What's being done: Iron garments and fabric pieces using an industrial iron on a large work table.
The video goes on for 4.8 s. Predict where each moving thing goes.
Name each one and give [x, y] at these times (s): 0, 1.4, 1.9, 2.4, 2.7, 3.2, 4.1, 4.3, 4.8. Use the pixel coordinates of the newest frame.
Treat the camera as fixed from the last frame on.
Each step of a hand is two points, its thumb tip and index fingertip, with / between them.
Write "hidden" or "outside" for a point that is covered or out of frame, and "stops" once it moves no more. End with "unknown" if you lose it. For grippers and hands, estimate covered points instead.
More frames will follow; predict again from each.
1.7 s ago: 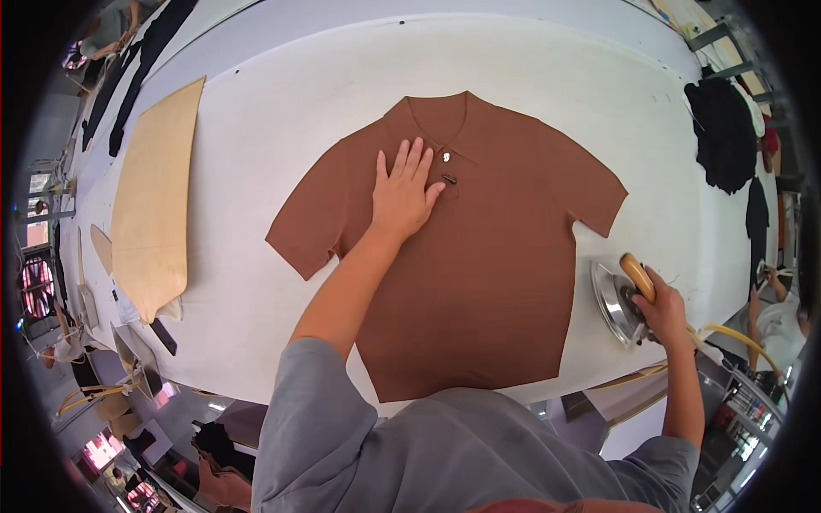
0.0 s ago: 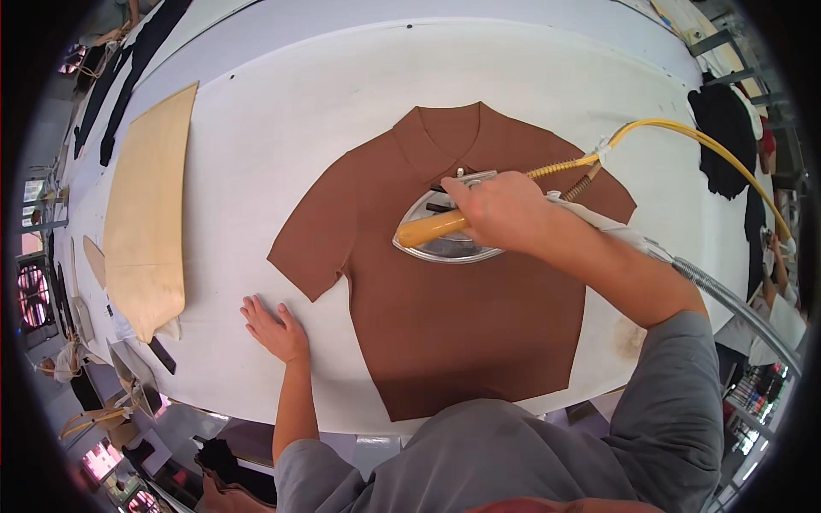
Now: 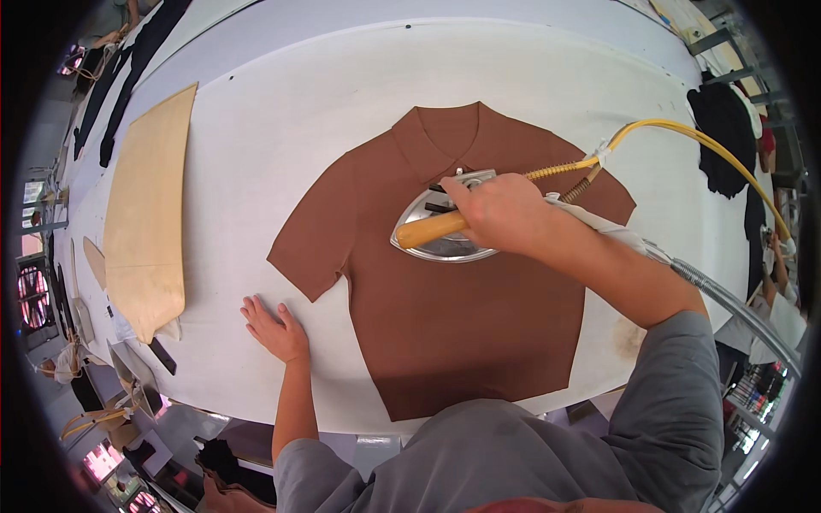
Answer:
steam iron with wooden handle: [449, 224] [448, 208] [534, 310] [636, 339] stops
right hand: [458, 211]/[471, 194] [442, 206]/[468, 195] [562, 310]/[569, 304] [479, 194]/[480, 198] [478, 179]/[478, 185] [473, 211]/[474, 211] [471, 167]/[471, 173] [475, 170]/[474, 175] [478, 215]/[479, 215]

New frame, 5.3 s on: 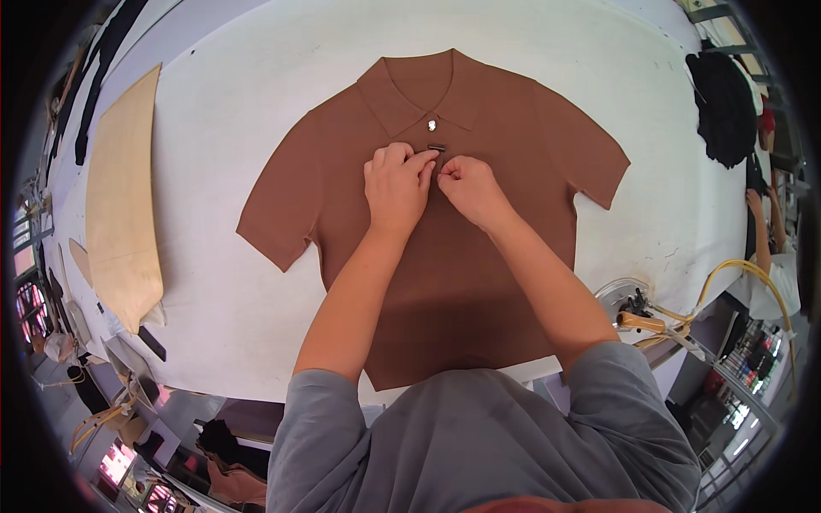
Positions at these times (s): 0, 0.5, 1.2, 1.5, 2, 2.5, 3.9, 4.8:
steam iron with wooden handle: [629, 309] [629, 309] [629, 309] [629, 309] [623, 323] [535, 300] [425, 208] [648, 316]
left hand: [428, 167]/[428, 155] [447, 207]/[444, 175] [446, 199]/[438, 163] [473, 206]/[466, 168] [562, 337]/[577, 309] [254, 277]/[232, 273] [255, 277]/[238, 284] [431, 158]/[426, 144]
right hand: [442, 173]/[442, 177] [453, 148]/[456, 152] [458, 229]/[466, 192] [524, 270]/[545, 236] [631, 325]/[648, 305] [539, 263]/[544, 228] [424, 158]/[450, 144] [454, 146]/[454, 152]

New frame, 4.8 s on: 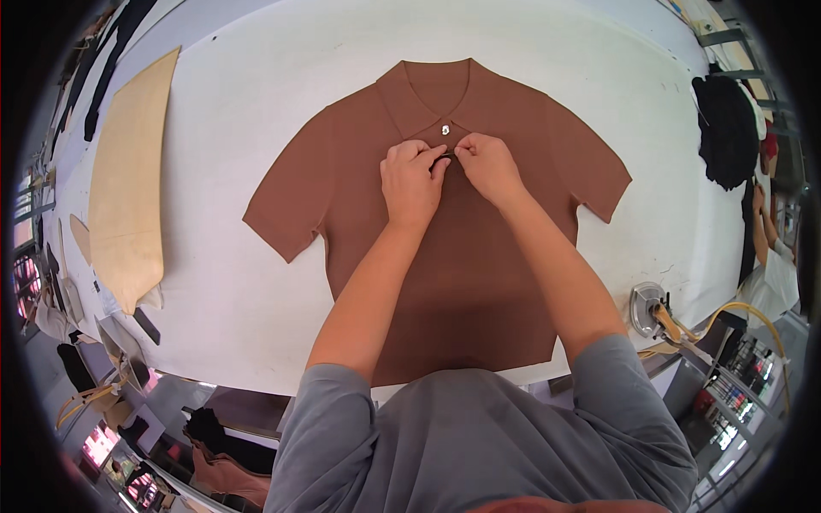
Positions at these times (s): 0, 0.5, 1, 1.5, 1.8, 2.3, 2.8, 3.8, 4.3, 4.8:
brown polo shirt: [448, 226] [448, 224] [446, 223] [447, 223] [448, 224] [448, 222] [448, 225] [447, 224] [448, 231] [450, 244]
left hand: [441, 162]/[437, 148] [436, 167]/[434, 156] [437, 165]/[436, 158] [443, 140]/[445, 132] [423, 118]/[423, 113] [426, 130]/[424, 124] [441, 181]/[439, 176] [438, 181]/[438, 171] [393, 271]/[382, 237] [365, 350]/[361, 350]
right hand: [464, 152]/[462, 158] [471, 151]/[474, 157] [470, 145]/[472, 151] [456, 122]/[460, 127] [475, 122]/[474, 124] [469, 129]/[466, 128] [466, 159]/[467, 161] [463, 145]/[463, 154] [548, 252]/[554, 237] [547, 331]/[549, 320]

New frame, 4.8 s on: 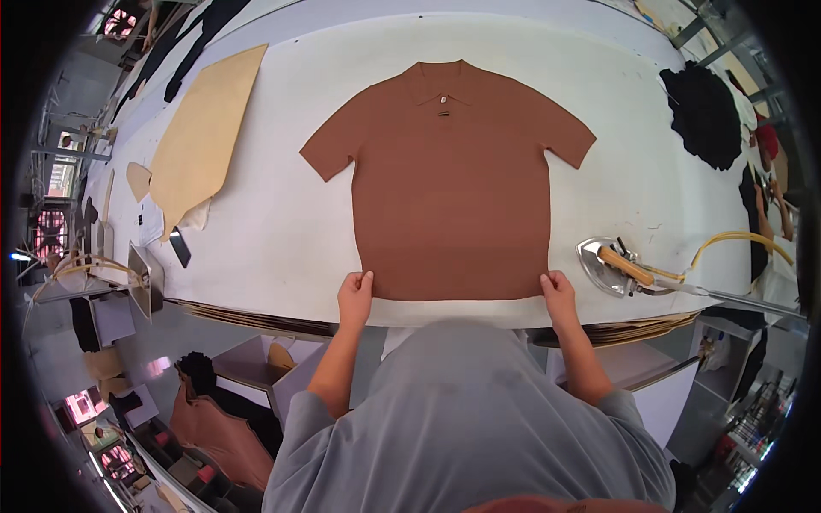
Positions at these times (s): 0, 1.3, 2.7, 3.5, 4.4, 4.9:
brown polo shirt: [450, 190] [450, 125] [315, 406] [178, 463] [215, 412] [191, 449]
left hand: [371, 277]/[367, 282] [349, 159]/[362, 168] [273, 448]/[267, 439] [204, 508]/[201, 505] [212, 439]/[220, 439] [208, 483]/[207, 480]
right hand: [541, 280]/[544, 275] [550, 156]/[547, 162] [342, 321]/[337, 308] [146, 410]/[145, 402] [180, 376]/[185, 370] [166, 414]/[164, 412]

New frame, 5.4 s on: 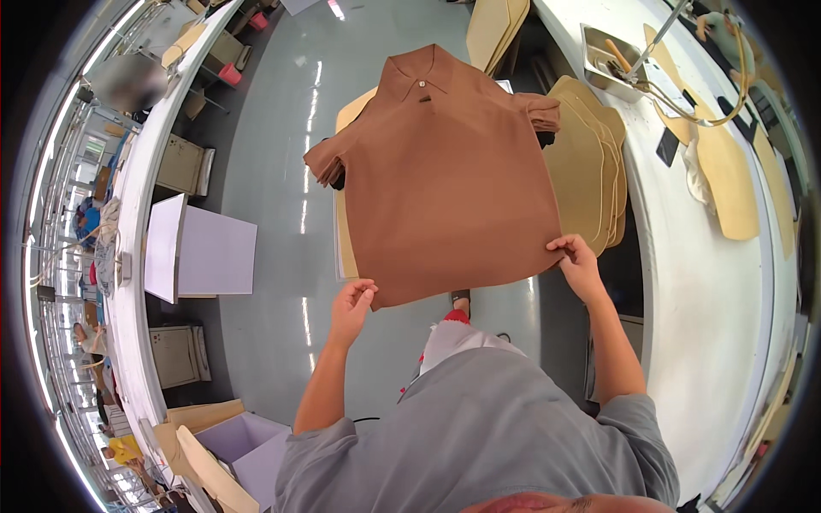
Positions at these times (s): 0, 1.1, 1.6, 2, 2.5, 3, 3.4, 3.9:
brown polo shirt: [443, 186] [458, 160] stops
large torso-shaped wooden board: [726, 177] [726, 177] [730, 178] [725, 163] [744, 218] stops
bunch of cream garments: [699, 177] [699, 177] [699, 177] [694, 186] [732, 299] [727, 361] stops
left hand: [361, 293]/[365, 284] [401, 178]/[408, 172] [551, 229]/[543, 223] [557, 285]/[549, 279] [572, 279]/[567, 276] [562, 321]/[559, 316] [543, 302]/[536, 299] [526, 281]/[524, 286]
right hand: [559, 257]/[554, 251] [629, 208]/[631, 208] [718, 226]/[720, 222] [704, 174]/[715, 171] [728, 351]/[727, 360] [671, 349]/[682, 341] [626, 268]/[629, 256] [537, 228]/[535, 230]

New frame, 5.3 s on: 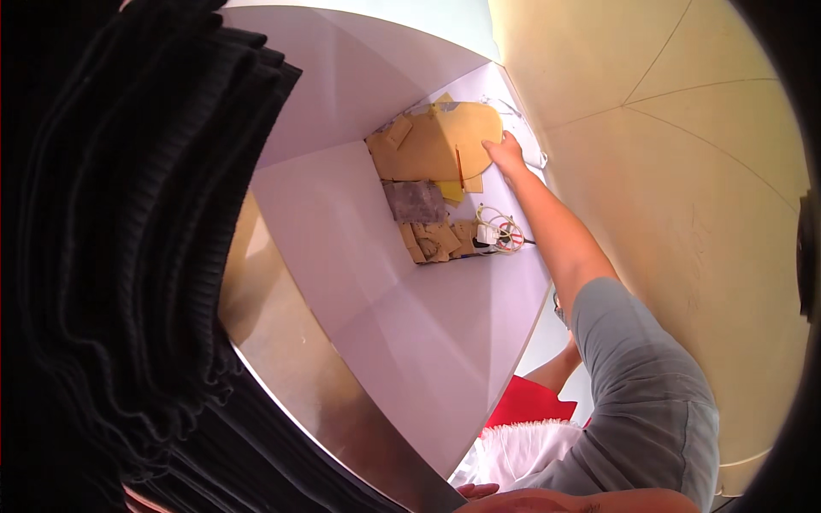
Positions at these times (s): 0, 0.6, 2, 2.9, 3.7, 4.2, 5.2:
small oval wooden board: [443, 141] [475, 226] hidden hidden hidden hidden hidden
left hand: [468, 471]/[494, 447] [464, 428]/[467, 428] outside unknown
right hand: [487, 140]/[503, 134] [517, 263]/[518, 258] unknown

